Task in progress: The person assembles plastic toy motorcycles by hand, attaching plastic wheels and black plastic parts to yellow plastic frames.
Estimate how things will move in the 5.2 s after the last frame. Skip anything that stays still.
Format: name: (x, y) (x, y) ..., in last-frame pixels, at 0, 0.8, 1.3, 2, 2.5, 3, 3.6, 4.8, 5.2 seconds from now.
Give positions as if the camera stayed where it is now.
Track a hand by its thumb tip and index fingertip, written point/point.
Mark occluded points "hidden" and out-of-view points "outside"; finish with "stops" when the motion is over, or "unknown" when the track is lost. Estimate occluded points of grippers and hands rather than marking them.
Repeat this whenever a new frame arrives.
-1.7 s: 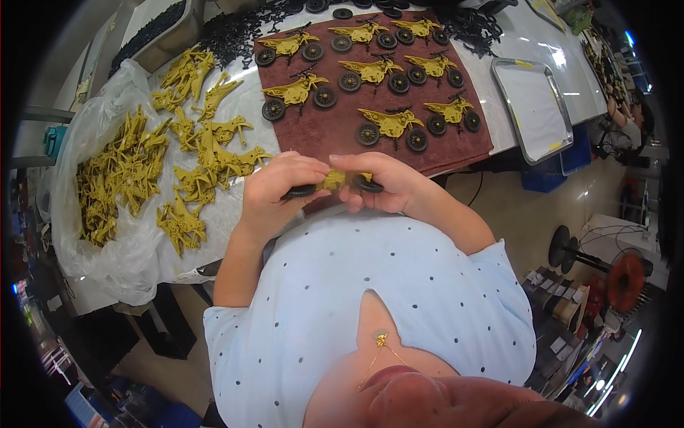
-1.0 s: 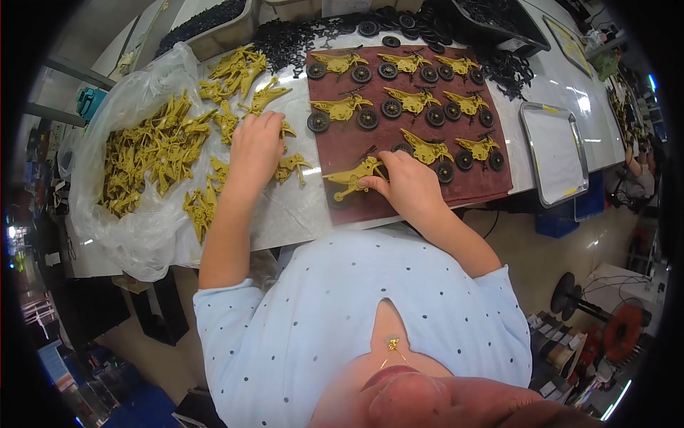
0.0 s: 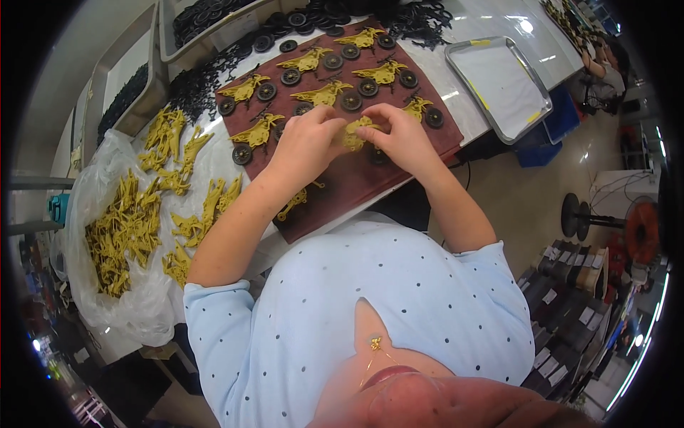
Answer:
yellow plastic motorcycle frame half: (354, 134) (358, 137) (359, 134) (354, 134) (352, 136) (353, 141) (358, 146) (366, 142) (365, 136)
left hand: (340, 150)/(343, 122) (340, 154)/(346, 129) (341, 153)/(347, 128) (343, 149)/(345, 129) (343, 149)/(344, 131) (343, 153)/(343, 137) (343, 165)/(348, 147) (341, 166)/(353, 139) (338, 167)/(353, 140)
right hand: (359, 127)/(364, 111) (363, 149)/(361, 128) (366, 160)/(356, 137) (365, 139)/(358, 127) (365, 140)/(359, 127) (367, 141)/(359, 131) (372, 177)/(367, 135) (363, 130)/(362, 122) (369, 129)/(368, 123)

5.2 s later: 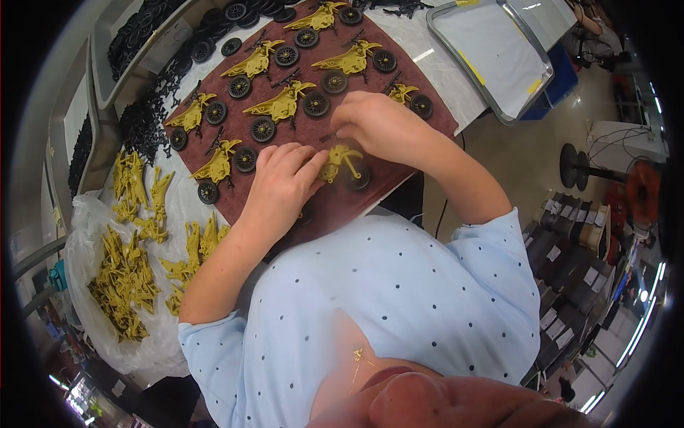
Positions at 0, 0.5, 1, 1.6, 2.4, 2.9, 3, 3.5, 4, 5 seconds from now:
yellow plastic motorcycle frame half: (336, 160) (315, 159) (321, 165) (327, 164) (335, 164) (333, 166) stops
left hand: (314, 184)/(325, 153) (293, 185)/(299, 148) (300, 191)/(307, 157) (307, 188)/(315, 156) (315, 182)/(325, 155) (310, 187)/(323, 159) (310, 188)/(323, 160) (306, 191)/(319, 162) (309, 184)/(321, 154) (310, 180)/(323, 153)
right hand: (343, 133)/(340, 124) (345, 140)/(341, 135) (343, 140)/(347, 134) (342, 141)/(348, 136) (343, 143)/(341, 139) (344, 143)/(343, 138) (344, 142)/(345, 139) (340, 147)/(339, 143) (346, 151)/(343, 141) (351, 173)/(340, 154)

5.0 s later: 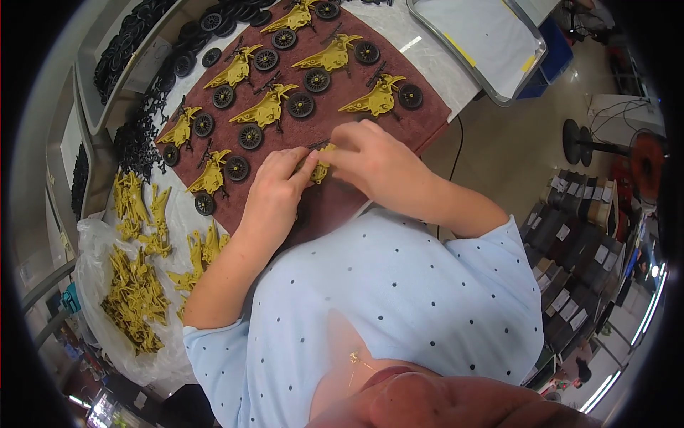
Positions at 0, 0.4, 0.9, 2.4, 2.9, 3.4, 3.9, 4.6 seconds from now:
yellow plastic motorcycle frame half: (322, 167) (325, 157) (325, 157) (325, 155) (324, 154) (326, 156) (327, 154) (316, 154)
right hand: (344, 172)/(330, 153) (345, 172)/(342, 136) (341, 189)/(339, 145) (346, 169)/(344, 143) (344, 171)/(344, 143) (344, 173)/(344, 145) (333, 133)/(328, 120) (334, 161)/(324, 147)

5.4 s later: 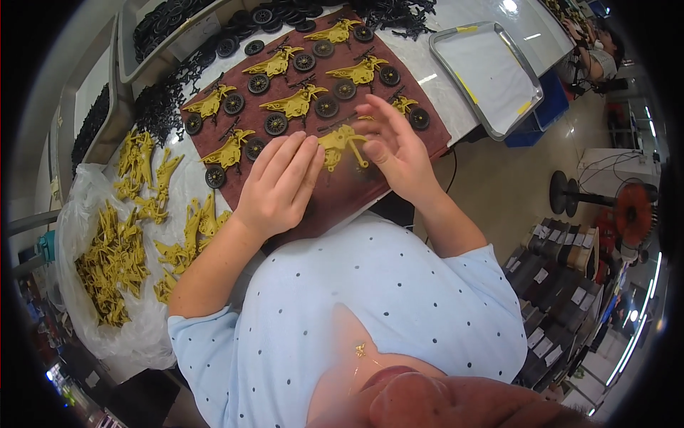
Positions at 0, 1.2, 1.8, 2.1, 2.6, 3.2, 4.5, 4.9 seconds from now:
yellow toy motorcycle with black wheels: (335, 147) (318, 169) (323, 164) (323, 170) (317, 179) (321, 175) (304, 172) (304, 172)
yellow plastic motorcycle frame half: (335, 144) (318, 169) (323, 164) (323, 171) (317, 179) (321, 175) (304, 175) (304, 175)
yellow plastic motorcycle frame half: hidden hidden hidden hidden hidden hidden (206, 210) (171, 204)
left hand: (310, 175)/(317, 148) (310, 185)/(300, 165) (303, 189)/(299, 180) (309, 191)/(293, 169) (313, 182)/(314, 174) (296, 168)/(312, 178) (206, 208)/(196, 201) (162, 188)/(162, 185)
right hand: (358, 154)/(360, 103) (334, 179)/(327, 152) (339, 181)/(360, 175) (344, 174)/(357, 142) (343, 166)/(330, 174) (369, 183)/(336, 125) (347, 168)/(342, 149) (333, 167)/(325, 143)

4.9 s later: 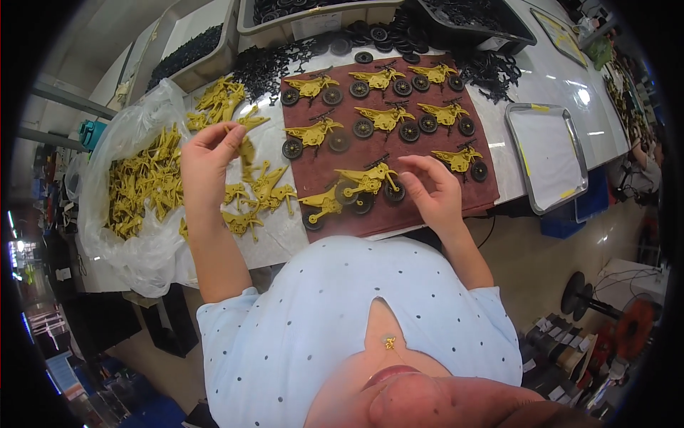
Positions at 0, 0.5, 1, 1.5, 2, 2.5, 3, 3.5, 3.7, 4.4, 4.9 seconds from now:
yellow toy motorcycle with black wheels: (458, 162) (458, 162) (458, 162) (458, 162) (458, 162) (458, 162) (458, 162) (458, 162) (458, 162) (451, 144) (458, 172)
yellow plastic motorcycle frame half: (245, 152) (426, 151) (464, 149) (461, 152) (461, 155) (462, 157) (461, 155) (460, 153) (459, 152) (450, 143) (457, 170)
left hand: (245, 134)/(244, 132) (407, 158)/(413, 133) (449, 147)/(459, 131) (450, 161)/(455, 143) (446, 167)/(450, 152) (446, 170)/(450, 157) (443, 171)/(442, 161) (445, 164)/(443, 162) (449, 164)/(443, 156) (442, 148)/(442, 143) (424, 183)/(455, 165)
right hand: (399, 182)/(400, 160) (443, 153)/(441, 141) (483, 141)/(478, 139) (467, 151)/(470, 144) (463, 157)/(472, 148) (464, 159)/(472, 150) (455, 160)/(467, 149) (463, 170)/(469, 153) (464, 172)/(463, 154) (460, 149)/(460, 142) (462, 175)/(455, 161)

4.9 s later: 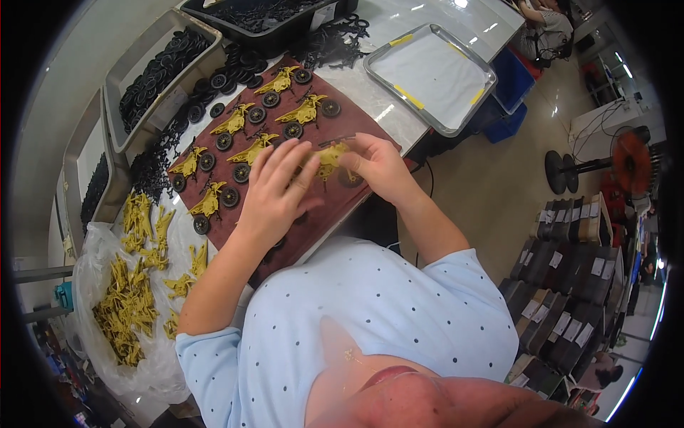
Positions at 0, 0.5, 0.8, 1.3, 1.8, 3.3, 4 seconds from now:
yellow toy motorcycle with black wheels: (254, 257) (254, 257) (254, 257) (247, 258) (230, 244) (444, 40) (446, 44)
yellow toy motorcycle with black wheels: (271, 215) (271, 215) (271, 215) (258, 244) (237, 228) (443, 36) (446, 39)
yellow toy motorcycle with black wheels: (330, 159) (291, 201) (272, 207) (249, 228) (289, 182) (444, 31) (445, 34)
yellow plastic motorcycle frame half: (330, 158) (300, 197) (286, 199) (261, 220) (302, 174) hidden hidden
left hand: (308, 189)/(318, 158) (290, 209)/(285, 188) (265, 210)/(259, 186) (258, 266)/(235, 240) (239, 254)/(222, 233) (260, 233)/(264, 212) (265, 234)/(266, 218)
right hand: (337, 159)/(329, 149) (319, 194)/(310, 171) (303, 187)/(296, 172) (272, 210)/(277, 192) (306, 161)/(308, 151) (450, 31)/(448, 34) (451, 27)/(476, 22)

